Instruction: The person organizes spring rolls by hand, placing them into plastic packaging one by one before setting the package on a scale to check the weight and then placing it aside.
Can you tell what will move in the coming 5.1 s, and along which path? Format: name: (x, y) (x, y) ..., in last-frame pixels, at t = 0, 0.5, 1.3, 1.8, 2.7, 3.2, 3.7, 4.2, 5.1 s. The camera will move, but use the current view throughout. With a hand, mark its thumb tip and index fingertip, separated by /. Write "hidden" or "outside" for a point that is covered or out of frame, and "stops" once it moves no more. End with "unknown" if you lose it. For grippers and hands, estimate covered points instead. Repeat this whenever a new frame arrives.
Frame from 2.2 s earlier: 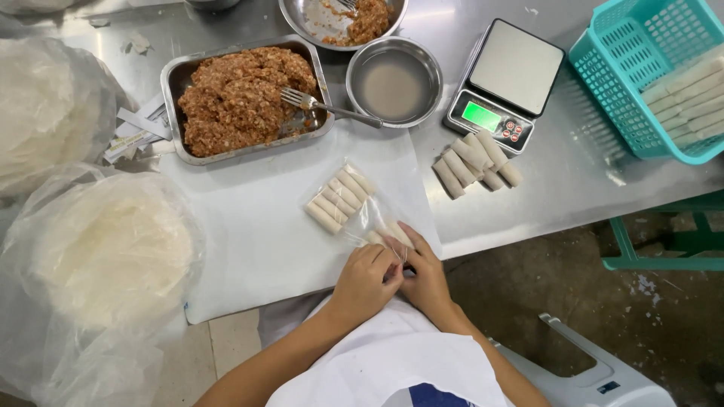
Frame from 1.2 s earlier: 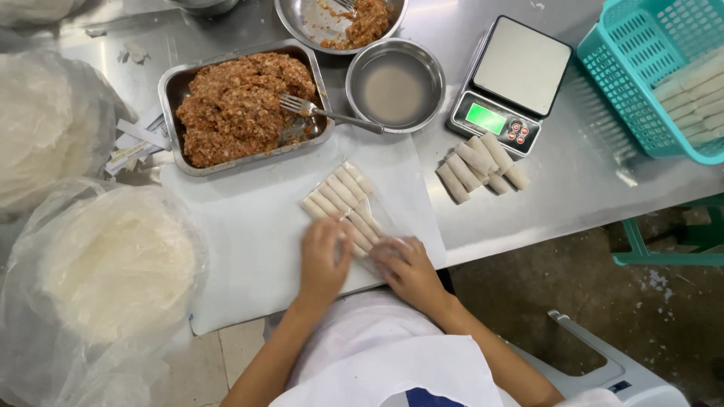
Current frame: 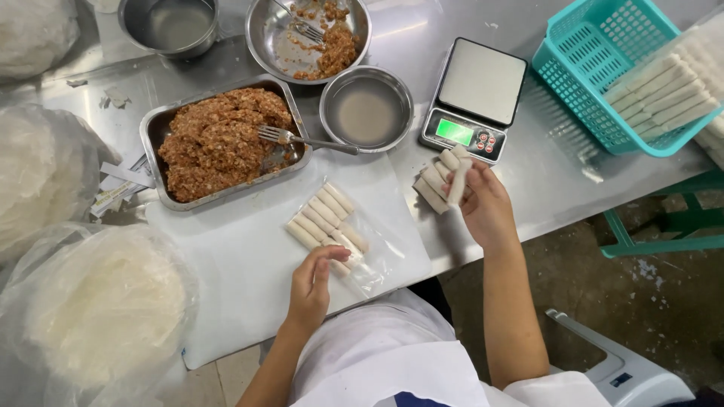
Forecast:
spring roll: (459, 182) (350, 241) (356, 239) (359, 238) (345, 246) (337, 251) (348, 269) (359, 258) (386, 258)
spring roll: hidden hidden hidden (455, 186) (485, 159) (428, 228) (364, 262) (370, 247) (395, 253)
spring roll: (430, 196) (424, 190) (400, 192) stops
left hand: (324, 259)/(346, 249) (349, 235)/(365, 230) (382, 234)/(382, 214) (358, 239)/(369, 224) (333, 238)/(342, 241) (316, 227)/(332, 224) (326, 251)/(354, 238) (340, 264)/(342, 222) (366, 270)/(362, 257)
right hand: (470, 175)/(464, 165) (426, 189)/(437, 178) (404, 218)/(399, 207) (469, 174)/(456, 160) (492, 152)/(488, 145) (400, 234)/(411, 220) (368, 279)/(371, 251) (366, 283)/(376, 231) (390, 271)/(404, 244)

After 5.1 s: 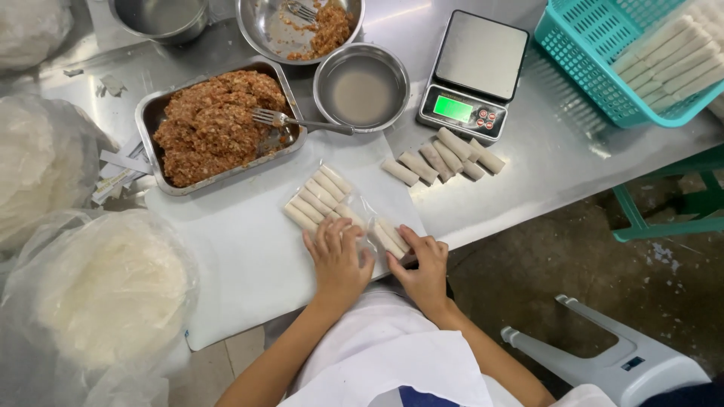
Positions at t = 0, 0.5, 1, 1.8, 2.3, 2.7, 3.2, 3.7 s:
clear plastic bag of spring rolls: (336, 213) (321, 203) (319, 210) (340, 225) (462, 231) (485, 52) stops
spring roll: (386, 240) (355, 226) hidden hidden hidden hidden hidden hidden
spring roll: (395, 234) (363, 222) hidden hidden hidden hidden hidden hidden
left hand: (366, 252)/(361, 238) (349, 238)/(345, 222) (360, 247)/(337, 243) (332, 290)/(357, 279) (298, 270)/(303, 252) (307, 267)/(314, 256) (313, 265)/(319, 258) (314, 264)/(320, 258)
right hand: (390, 252)/(404, 225) (368, 248)/(370, 217) (367, 257)/(364, 254) (381, 272)/(367, 264) (476, 167)/(462, 171) (506, 95)/(501, 89) (517, 178)/(532, 161) (503, 159)/(528, 135)

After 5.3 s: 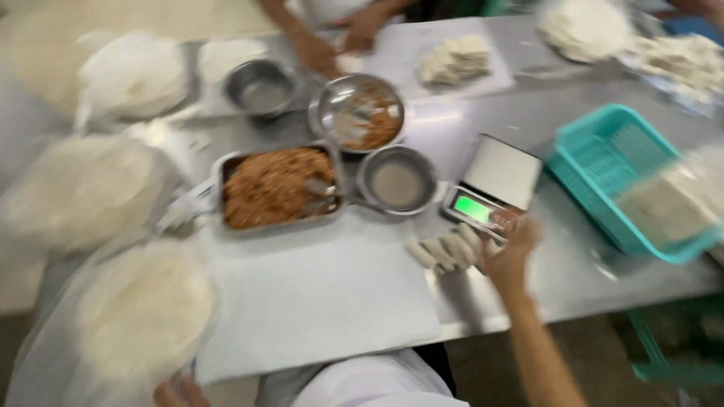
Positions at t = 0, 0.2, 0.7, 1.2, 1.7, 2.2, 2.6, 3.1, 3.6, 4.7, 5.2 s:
clear plastic bag: hidden hidden hidden (272, 385) (345, 320) (348, 304) (338, 304) stops
spring roll: (421, 254) (421, 254) (421, 254) (421, 254) (421, 254) (421, 254) (421, 254) (400, 250) (416, 276) (358, 292) (365, 289)
spring roll: hidden hidden hidden hidden (448, 239) (466, 235) (473, 232) (360, 277) (350, 290) (342, 283) (351, 280)
spring roll: hidden hidden hidden hidden hidden hidden hidden hidden (446, 247) (431, 249) (455, 248)
left hand: (190, 373)/(175, 379) (182, 387)/(144, 402) outside (281, 377)/(275, 368) (330, 296)/(327, 298) (320, 281)/(310, 271) (312, 278)/(309, 267) (358, 273)/(358, 256) (342, 272)/(350, 281) (354, 272)/(352, 267) (360, 269)/(359, 265)
right hand: (483, 237)/(508, 217) (332, 326)/(317, 322) (305, 342)/(288, 334) (308, 369)/(309, 367) (375, 320)/(378, 332) (454, 230)/(460, 229) (487, 225)/(476, 221) (397, 260)/(401, 250) (414, 275)/(405, 270) (417, 255)/(421, 254) (462, 243)/(458, 237)

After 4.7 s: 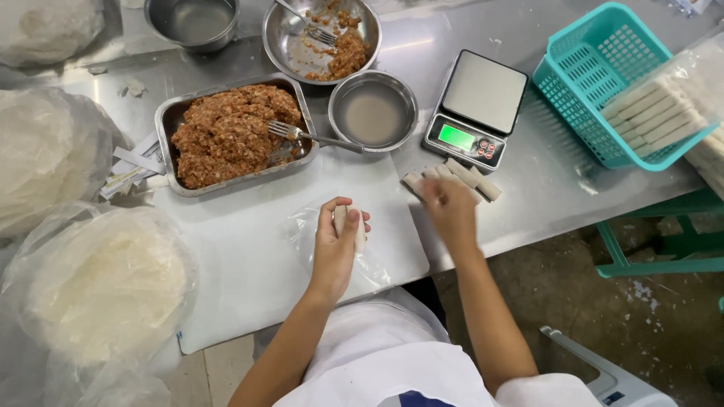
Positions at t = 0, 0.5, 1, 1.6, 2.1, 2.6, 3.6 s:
spring roll: (358, 231) (364, 227) (376, 229) (372, 237) (359, 229) (364, 232) (355, 232)
spring roll: (340, 222) (350, 218) (362, 219) (359, 224) (349, 224) (354, 226) (347, 233)
spring roll: (436, 183) (459, 182) (400, 219) (386, 232) (372, 227) (378, 230) (365, 227)
spring roll: hidden hidden (467, 188) (467, 188) (465, 186) (487, 208) (375, 215)
left hand: (353, 210)/(350, 204) (358, 207)/(357, 202) (372, 210)/(372, 203) (369, 218)/(370, 210) (365, 214)/(355, 206) (375, 221)/(357, 206) (351, 237)/(330, 193)
right hand: (420, 190)/(424, 189) (468, 176)/(463, 170) (396, 235)/(407, 199) (386, 260)/(391, 223) (459, 192)/(466, 183) (494, 195)/(474, 207) (364, 258)/(379, 205)

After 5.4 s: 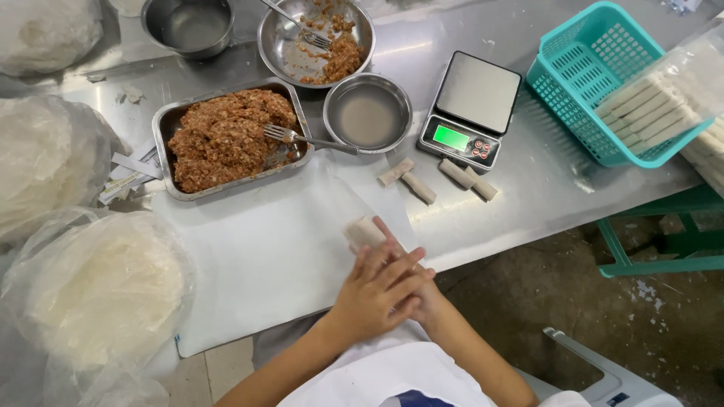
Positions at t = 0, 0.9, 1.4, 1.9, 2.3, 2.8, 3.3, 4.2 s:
clear plastic bag: (362, 226) (372, 240) (375, 233) (370, 224) (366, 220) (361, 213) stops
spring roll: (396, 172) (396, 172) (396, 172) (396, 172) (396, 172) (396, 164) (348, 263) (326, 252)
spring roll: (419, 188) (419, 188) (419, 188) (419, 188) (419, 188) (419, 188) (419, 188) (360, 251)
left hand: (412, 289)/(424, 272) (330, 249)/(330, 244) (339, 231)/(341, 231) (332, 239)/(334, 240) (330, 240)/(334, 240) (305, 246)/(320, 228) (343, 253)/(353, 235) (304, 233)/(324, 222)
right hand: (403, 248)/(378, 233) (364, 253)/(352, 237) (367, 264)/(370, 253) (366, 264)/(370, 242) (378, 259)/(373, 241) (396, 170)/(391, 160) (379, 228)/(369, 212) (354, 268)/(354, 233)

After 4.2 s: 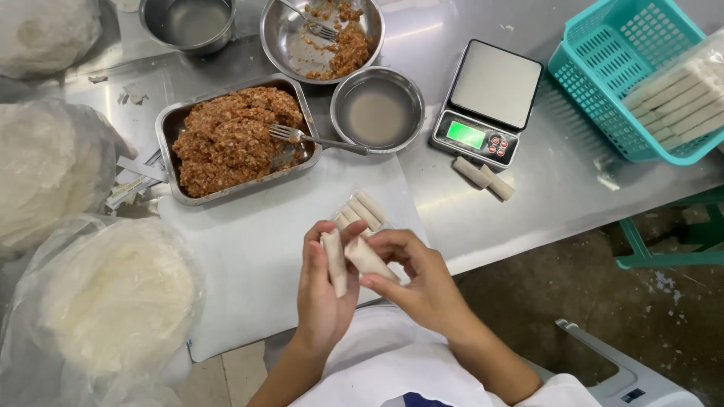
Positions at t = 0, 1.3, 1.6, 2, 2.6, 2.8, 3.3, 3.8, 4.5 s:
clear plastic bag: (364, 220) (373, 235) (375, 237) (373, 239) (366, 241) (365, 239) (373, 236) stops
spring roll: (335, 262) (445, 301) (428, 293) (361, 253) (336, 245) (333, 240) hidden hidden hidden
spring roll: (370, 261) (453, 296) (435, 288) (365, 244) (342, 237) (341, 233) hidden hidden hidden
left hand: (312, 243)/(333, 230) (406, 304)/(401, 281) (402, 296)/(399, 298) (398, 299)/(398, 304) (389, 306)/(388, 311) (392, 299)/(386, 300) (355, 244)/(359, 218) (353, 218)/(360, 206) (382, 239)/(384, 207)
right hand: (364, 279)/(364, 242) (457, 310)/(455, 285) (432, 309)/(438, 279) (373, 279)/(377, 250) (370, 269)/(353, 267) (372, 276)/(351, 260) (372, 256)/(370, 239) (366, 258)/(376, 239) (383, 321)/(374, 288)

